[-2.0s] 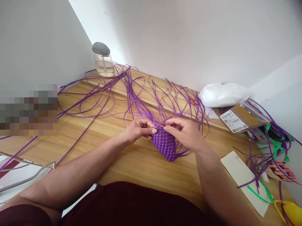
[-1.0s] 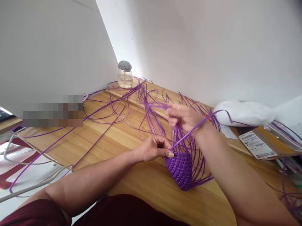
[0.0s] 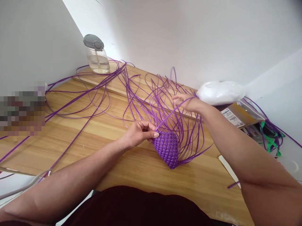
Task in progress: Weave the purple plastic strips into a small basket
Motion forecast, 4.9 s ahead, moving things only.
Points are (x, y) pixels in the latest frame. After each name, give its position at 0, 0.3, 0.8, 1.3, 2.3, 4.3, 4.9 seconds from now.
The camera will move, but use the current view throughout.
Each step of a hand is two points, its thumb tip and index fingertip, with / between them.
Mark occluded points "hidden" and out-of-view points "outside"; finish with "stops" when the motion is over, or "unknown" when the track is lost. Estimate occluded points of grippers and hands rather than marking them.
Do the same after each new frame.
left hand: (161, 135)/(155, 134) (161, 134)/(154, 132) (160, 132)/(154, 130) (160, 131)/(153, 129) (159, 130)/(153, 129) stops
right hand: (173, 101)/(172, 99) (178, 122)/(186, 132) (187, 111)/(178, 125) (176, 124)/(171, 126) (174, 134)/(169, 131) unknown

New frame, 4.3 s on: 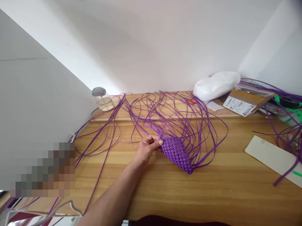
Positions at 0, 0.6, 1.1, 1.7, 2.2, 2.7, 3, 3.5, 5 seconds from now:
purple woven basket with loose strips: (176, 153) (176, 153) (174, 153) (169, 146) (168, 146) (165, 143) (166, 143) (167, 145) (167, 147)
left hand: (163, 141)/(159, 142) (163, 141)/(159, 142) (163, 141)/(159, 141) (160, 137)/(156, 138) stops

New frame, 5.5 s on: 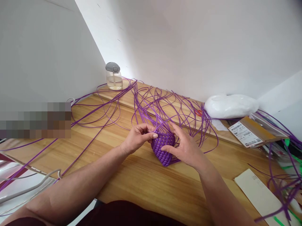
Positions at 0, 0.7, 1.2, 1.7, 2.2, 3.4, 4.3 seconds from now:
purple woven basket with loose strips: (163, 148) (164, 148) (164, 148) (164, 148) (165, 144) (160, 131) (157, 134)
left hand: (159, 136)/(154, 134) (159, 135)/(155, 134) (159, 135)/(155, 133) (159, 135)/(155, 134) (157, 132)/(153, 131) (151, 125)/(148, 128) (151, 126)/(153, 127)
right hand: (162, 146)/(169, 122) (166, 143)/(168, 128) (166, 143)/(169, 125) (166, 143)/(168, 125) (177, 131)/(174, 126) (170, 142)/(174, 140) (164, 145)/(162, 140)

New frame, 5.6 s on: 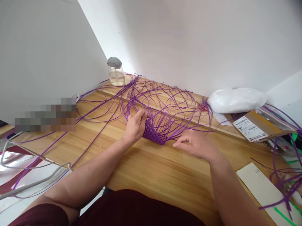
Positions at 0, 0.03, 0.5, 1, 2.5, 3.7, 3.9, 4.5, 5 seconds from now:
purple woven basket with loose strips: (153, 132) (153, 132) (160, 126) (161, 138) (171, 138) stops
left hand: (147, 114)/(147, 119) (146, 113)/(147, 118) (139, 112)/(143, 118) (153, 119)/(153, 125) (163, 133)/(161, 134) (162, 130)/(160, 132) stops

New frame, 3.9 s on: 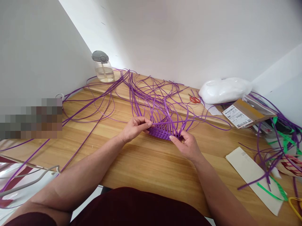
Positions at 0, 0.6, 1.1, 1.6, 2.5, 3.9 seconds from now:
right hand: (170, 136)/(172, 137) (170, 136)/(171, 136) (171, 137)/(172, 136) (176, 135)/(174, 133) (176, 133)/(175, 132) (192, 125)/(186, 127)

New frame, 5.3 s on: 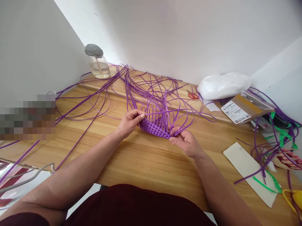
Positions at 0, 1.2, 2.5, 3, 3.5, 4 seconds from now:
purple woven basket with loose strips: (155, 128) (167, 115) (155, 123) stops
left hand: (147, 115)/(145, 117) (128, 103)/(129, 105) (144, 112)/(143, 115) stops
right hand: (170, 138)/(171, 135) (182, 122)/(180, 125) (170, 131)/(170, 131) stops

